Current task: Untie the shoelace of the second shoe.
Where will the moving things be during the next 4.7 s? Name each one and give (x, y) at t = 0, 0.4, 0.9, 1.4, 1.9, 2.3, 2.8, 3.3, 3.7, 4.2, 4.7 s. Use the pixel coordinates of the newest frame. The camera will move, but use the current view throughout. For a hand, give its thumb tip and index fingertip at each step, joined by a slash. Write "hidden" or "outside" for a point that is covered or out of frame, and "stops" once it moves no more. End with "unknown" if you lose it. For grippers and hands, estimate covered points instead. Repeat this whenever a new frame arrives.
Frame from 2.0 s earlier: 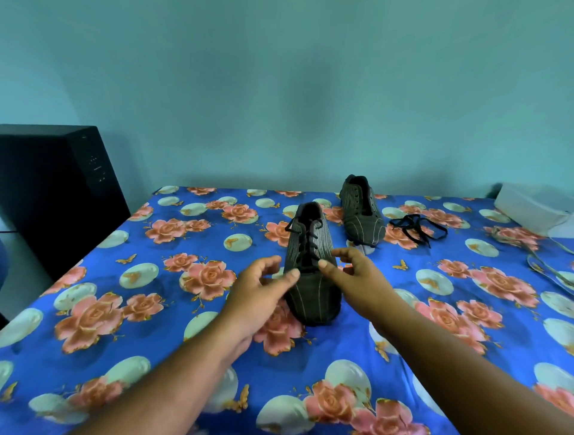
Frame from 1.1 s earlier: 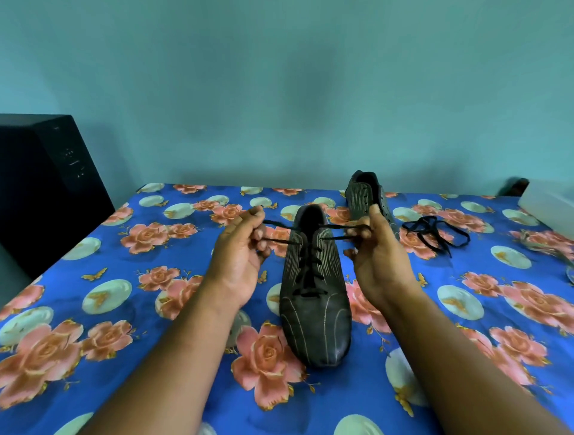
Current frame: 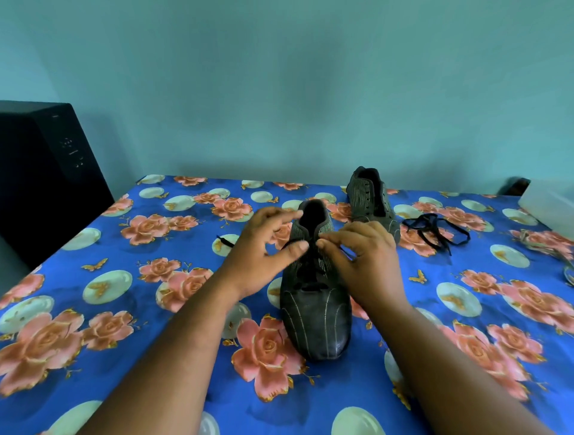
black shoelace: (312, 254) (315, 251) (316, 249) (315, 252) (316, 252) (323, 246) (315, 251) (320, 251) (318, 252) (336, 255) (318, 258)
left hand: (304, 244)/(301, 214) (313, 263)/(312, 226) (313, 261)/(311, 226) (312, 262)/(311, 228) (311, 262)/(310, 226) (313, 262)/(309, 228) (312, 262)/(309, 228) (316, 262)/(310, 227) (314, 262)/(311, 227) (315, 262)/(310, 227) (307, 245)/(309, 226)
right hand: (321, 240)/(323, 234) (323, 246)/(322, 251) (329, 239)/(329, 245) (323, 246)/(327, 253) (320, 245)/(321, 242) (348, 224)/(346, 230) (319, 242)/(321, 238) (341, 231)/(348, 218) (325, 243)/(326, 245) (360, 232)/(357, 237) (344, 237)/(329, 219)

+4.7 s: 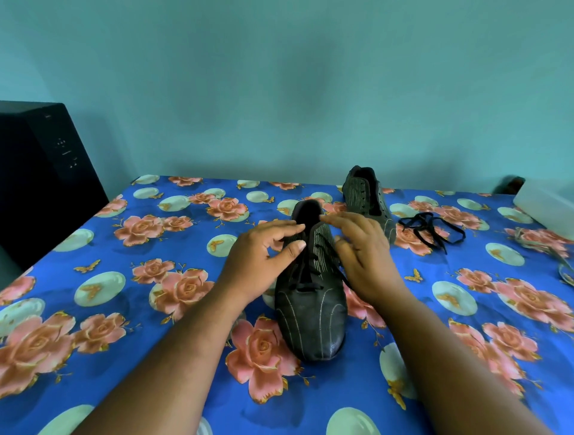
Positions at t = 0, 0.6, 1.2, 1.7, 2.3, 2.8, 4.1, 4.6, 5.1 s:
black leather shoe with white stitching: (309, 281) (309, 280) (310, 280) (309, 279) (310, 280) (310, 280) (311, 281) (309, 280) (307, 269)
black shoelace: (312, 257) (306, 255) (301, 255) (295, 251) (303, 258) (294, 255) (300, 262) (297, 265) (305, 257)
left hand: (301, 245)/(303, 225) (291, 230)/(293, 234) (283, 241)/(276, 251) (268, 235)/(267, 247) (295, 240)/(293, 235) (263, 246)/(256, 252) (296, 233)/(293, 244) (283, 238)/(280, 219) (299, 249)/(286, 216)
right hand: (339, 237)/(323, 218) (333, 244)/(315, 222) (336, 245)/(317, 224) (335, 243)/(319, 226) (311, 272)/(316, 222) (312, 275)/(319, 221) (310, 284)/(314, 225) (313, 261)/(319, 222) (311, 246)/(313, 240)

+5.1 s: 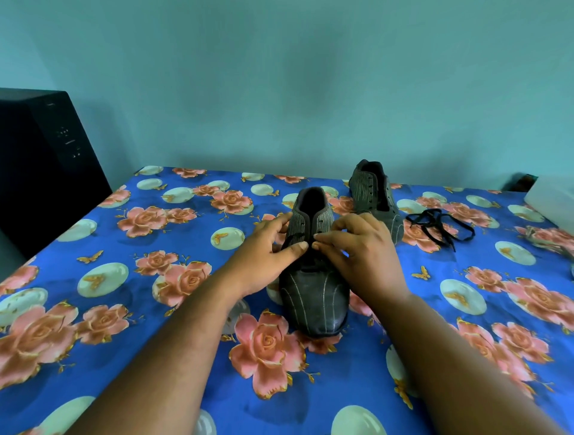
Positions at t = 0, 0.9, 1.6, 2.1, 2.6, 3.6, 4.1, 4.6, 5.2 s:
black shoelace: (311, 251) (318, 248) (325, 245) (320, 245) (321, 245) (325, 244) (323, 246) (333, 244) (324, 248)
left hand: (305, 243)/(292, 209) (314, 251)/(297, 223) (316, 249)/(300, 226) (317, 248)/(299, 225) (316, 248)/(299, 226) (315, 249)/(296, 221) stops
right hand: (318, 240)/(320, 234) (324, 238)/(325, 242) (335, 231)/(333, 240) (328, 233)/(328, 240) (326, 237)/(331, 249) (340, 228)/(341, 241) (329, 235)/(334, 228) (362, 229)/(357, 232) (328, 234)/(337, 240)

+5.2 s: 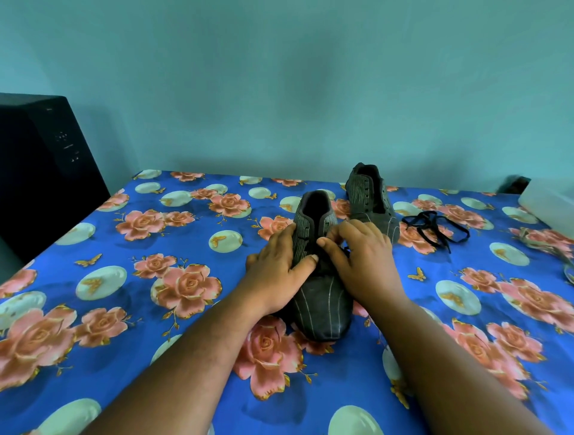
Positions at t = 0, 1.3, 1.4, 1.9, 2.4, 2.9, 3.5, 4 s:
black shoelace: (320, 249) (305, 254) (304, 252) (297, 247) (289, 241) (296, 246) (299, 248) (284, 244)
left hand: (312, 252)/(293, 221) (290, 242)/(290, 258) (290, 235)/(289, 251) (279, 231)/(271, 252) (268, 221)/(268, 233) (282, 221)/(283, 226) (295, 225)/(292, 230) (254, 211)/(257, 213)
right hand: (324, 236)/(333, 242) (331, 244)/(318, 213) (333, 245)/(320, 213) (334, 246)/(319, 213) (315, 247)/(318, 213) stops

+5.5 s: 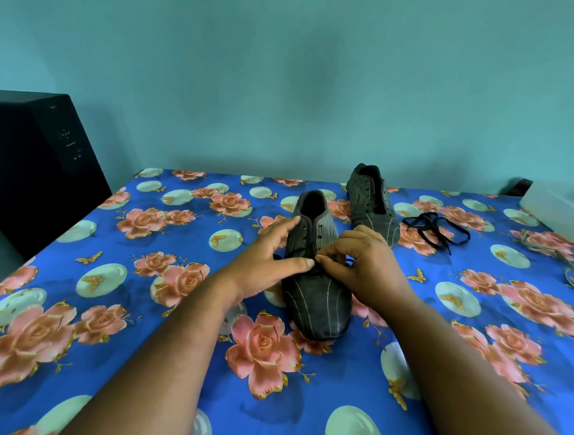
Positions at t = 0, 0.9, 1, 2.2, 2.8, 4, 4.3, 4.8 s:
black shoelace: (314, 261) (320, 258) (316, 261) (325, 251) (328, 255) (324, 255) (339, 254) (324, 260)
left hand: (313, 264)/(302, 219) (315, 266)/(301, 216) (313, 266)/(300, 217) (315, 265)/(300, 216) (315, 266)/(301, 216) (315, 265)/(302, 215) (319, 262)/(300, 218) (309, 252)/(303, 254)
right hand: (319, 254)/(320, 258) (324, 245)/(336, 265) (312, 257)/(332, 266) (321, 249)/(325, 238) (341, 230)/(350, 218) (330, 244)/(336, 257) (354, 233)/(359, 246) (357, 236)/(352, 222)

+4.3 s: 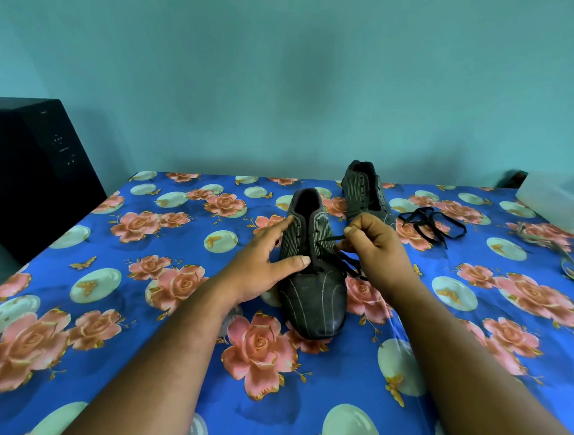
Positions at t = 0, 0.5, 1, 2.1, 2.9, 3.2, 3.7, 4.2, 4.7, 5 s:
black shoelace: (333, 252) (318, 258) (306, 259) (306, 258) (300, 256) (301, 257) (289, 252) (294, 256) (302, 260) (294, 262)
left hand: (312, 261)/(293, 217) (302, 250)/(296, 253) (302, 248)/(295, 254) (305, 244)/(292, 249) (287, 241)/(278, 250) (289, 231)/(281, 228) (262, 237)/(256, 246) (283, 231)/(277, 245) (306, 238)/(291, 245) (288, 233)/(279, 253)
right hand: (348, 231)/(353, 243) (350, 233)/(345, 219) (328, 244)/(306, 220) (324, 243)/(308, 219) (322, 245)/(306, 220) (322, 245)/(306, 219) (323, 245)/(307, 221) (322, 245)/(311, 216) (315, 246)/(314, 214) (313, 265)/(325, 214)

